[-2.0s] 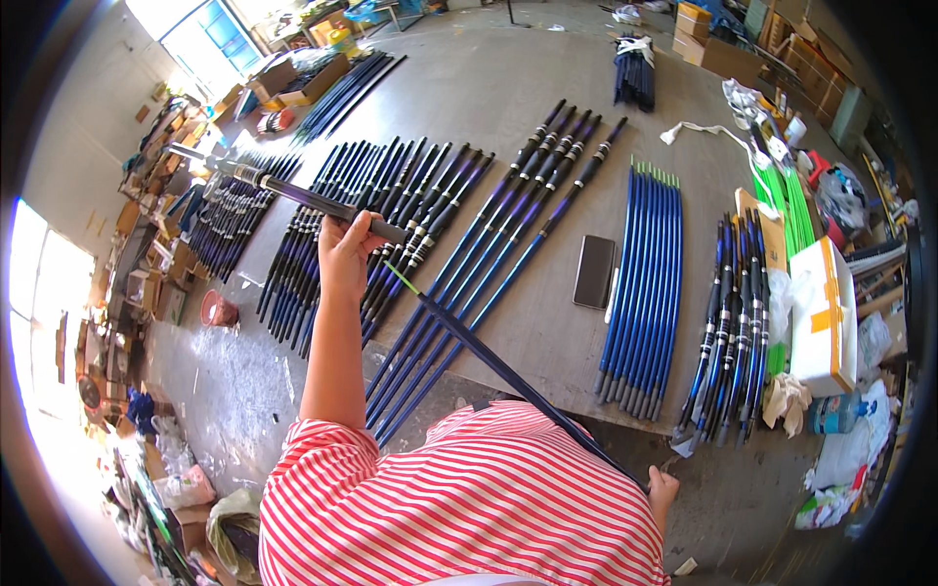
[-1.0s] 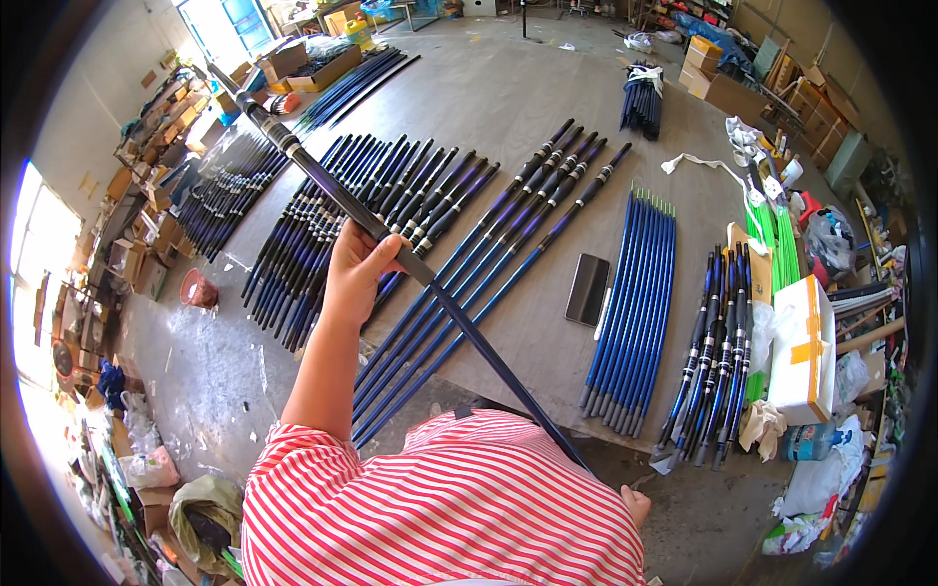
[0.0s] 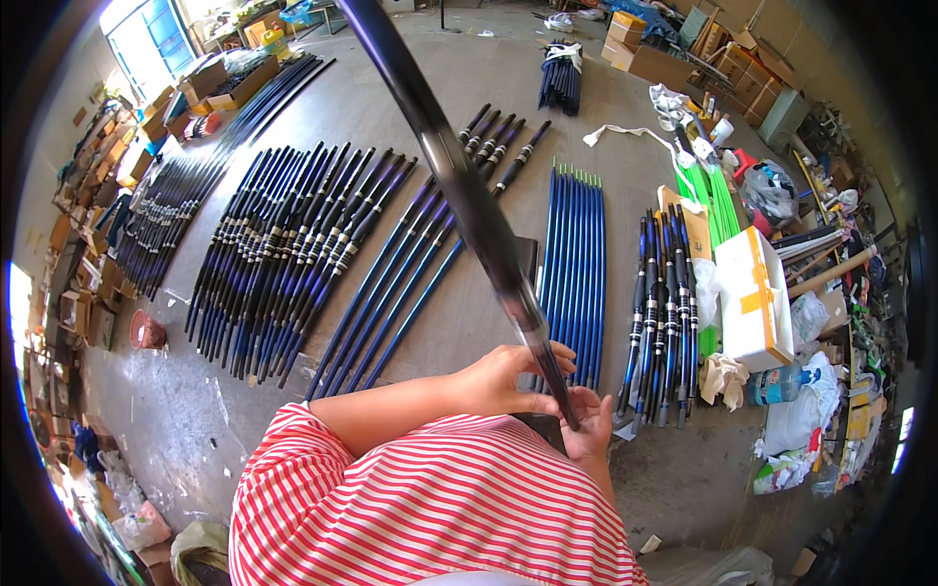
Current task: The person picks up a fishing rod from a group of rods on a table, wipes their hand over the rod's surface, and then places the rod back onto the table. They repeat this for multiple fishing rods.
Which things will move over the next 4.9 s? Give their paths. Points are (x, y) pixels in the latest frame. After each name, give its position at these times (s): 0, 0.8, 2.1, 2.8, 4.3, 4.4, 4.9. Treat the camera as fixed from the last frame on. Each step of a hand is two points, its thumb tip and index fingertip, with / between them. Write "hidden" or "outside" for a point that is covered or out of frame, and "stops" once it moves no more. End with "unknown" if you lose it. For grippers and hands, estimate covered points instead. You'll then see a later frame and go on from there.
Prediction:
black fishing rod handle section with silver bands: (476, 212) (562, 362) (785, 378) (747, 253) (507, 186) (510, 176) (507, 172)
blue rod section with green tip: (520, 379) (414, 254) (518, 391) (553, 360) (425, 321) (419, 310) (420, 297)
left hand: (555, 394)/(566, 360) (443, 276)/(453, 265) (529, 388)/(545, 407) (363, 402)/(353, 423) (391, 393)/(378, 408) (383, 370)/(369, 382) (387, 343)/(376, 348)
right hand: (611, 395)/(575, 392) (727, 459)/(710, 445) (608, 440)/(649, 358) (685, 283)/(686, 278) (522, 354)/(508, 359) (536, 381)/(523, 385) (587, 438)/(574, 438)

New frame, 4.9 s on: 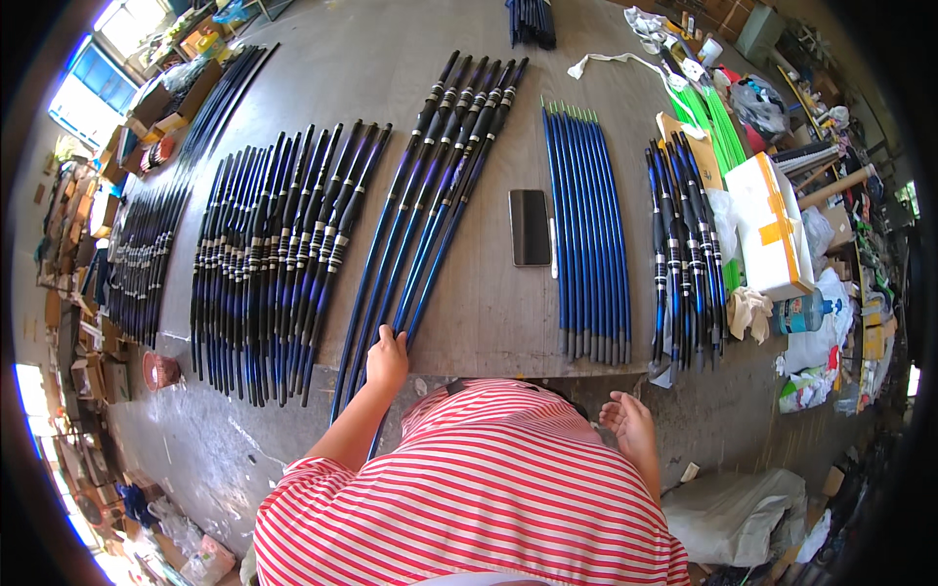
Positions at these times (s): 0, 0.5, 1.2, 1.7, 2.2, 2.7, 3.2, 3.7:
blue rod section with green tip: (429, 281) (437, 266) (470, 277) stops
black fishing rod handle section with silver bands: hidden hidden (682, 272) (680, 260) (554, 173) (365, 206) (324, 234) (253, 187)
blue rod section with green tip: (620, 234) (620, 234) (620, 234) (620, 234) (620, 234) (620, 234) (622, 234) (634, 185)
left hand: (403, 333)/(392, 340) (422, 337)/(414, 320) (510, 348)/(511, 328) (539, 372)/(538, 356) (639, 369)/(641, 345) (542, 353)/(537, 330) (511, 350)/(496, 332) (463, 276)/(443, 257)
right hand: (627, 395)/(614, 396) (613, 413)/(601, 413) (666, 358)/(676, 346) (661, 346)/(664, 336) (641, 357)/(654, 321) (615, 340)/(631, 329) (631, 332)/(630, 332) (663, 376)/(652, 386)

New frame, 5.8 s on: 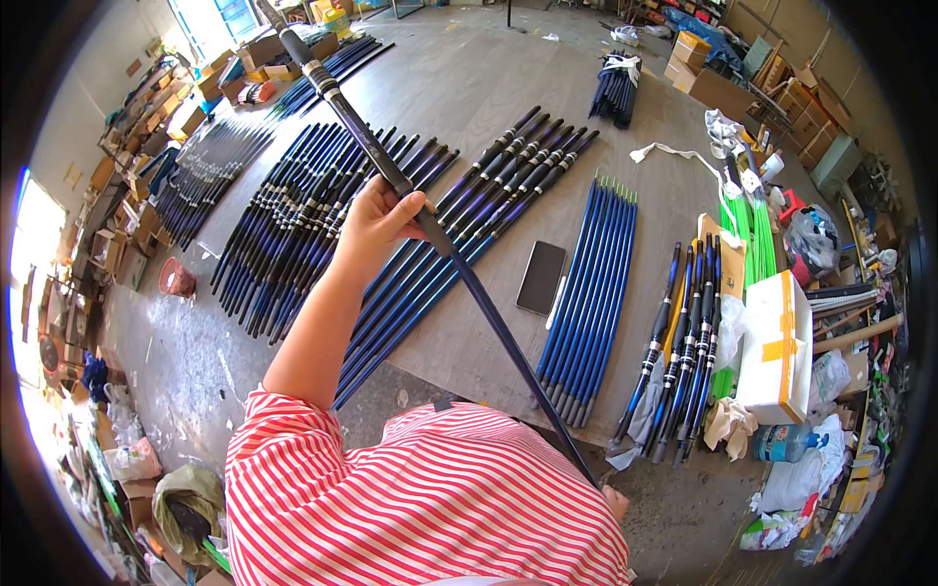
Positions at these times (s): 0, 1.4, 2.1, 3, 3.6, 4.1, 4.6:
black fishing rod handle section with silver bands: (330, 91) (461, 76) (551, 329) (638, 430) (646, 452) (798, 400) (804, 330)
blue rod section with green tip: (516, 356) (576, 395) (452, 146) (501, 288) (508, 352) (533, 371) (566, 395)
left hand: (420, 191)/(415, 184) (561, 334)/(558, 294) (552, 342)/(557, 312) (536, 323)/(546, 321) (521, 335)/(524, 351) (562, 397)/(568, 424) (555, 395)/(545, 418)
right hand: (608, 485)/(602, 500) (623, 448)/(590, 454) (613, 452)/(598, 459) (695, 479)/(685, 459) (711, 485)/(701, 473) (667, 449)/(717, 382) (583, 398)/(601, 377)

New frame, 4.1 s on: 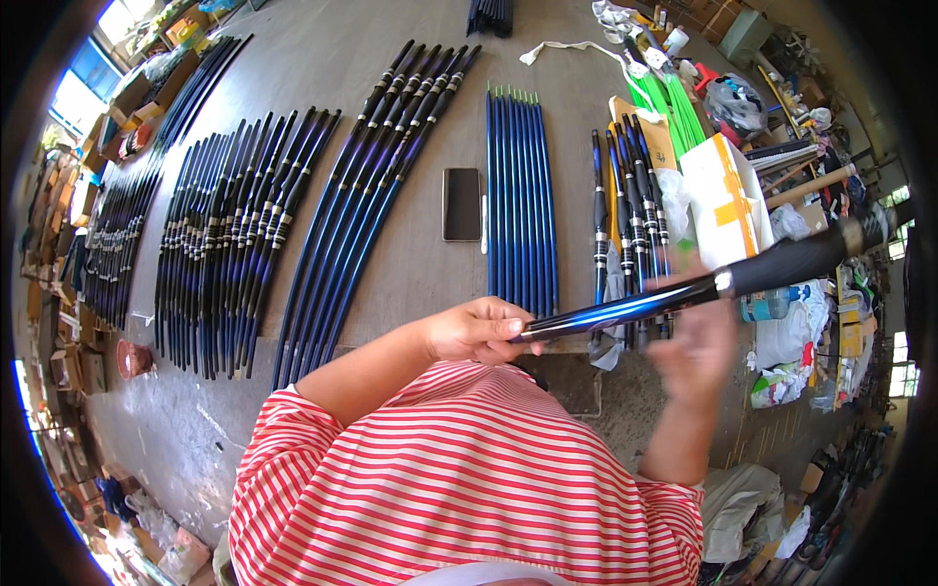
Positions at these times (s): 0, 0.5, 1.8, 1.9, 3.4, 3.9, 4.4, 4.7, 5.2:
black fishing rod handle section with silver bands: (784, 264) (766, 187) (558, 128) (562, 126) (464, 106) (470, 104) stops
blue rod section with green tip: (484, 304) (526, 319) (444, 325) (445, 325) (399, 254) (397, 241) stops
left hand: (522, 323)/(540, 349) (515, 323)/(513, 350) (432, 376)/(412, 373) (435, 378)/(413, 377) (384, 297)/(377, 300) (418, 284)/(406, 258) (495, 252)/(482, 211) (503, 257)/(492, 216) (517, 261)/(507, 217)
right hand: (658, 349)/(689, 261) (545, 317)/(557, 289) (498, 194)/(494, 209) (498, 193)/(497, 210) (601, 392)/(587, 392) (595, 382)/(583, 382) (556, 349)/(562, 335) stops

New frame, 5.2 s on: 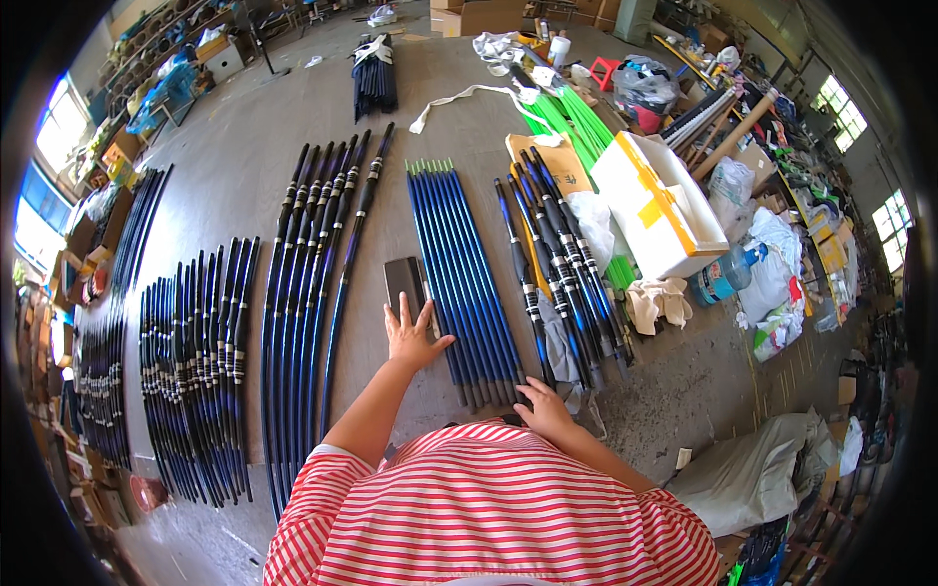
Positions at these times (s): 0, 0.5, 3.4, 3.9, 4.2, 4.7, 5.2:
left hand: (450, 338)/(428, 300) (402, 372)/(383, 345) (413, 397)/(400, 372) (411, 396)/(398, 372) (409, 399)/(396, 374) (414, 383)/(409, 363) (426, 336)/(422, 329)
right hand: (516, 407)/(519, 386) (524, 425)/(528, 411) unknown

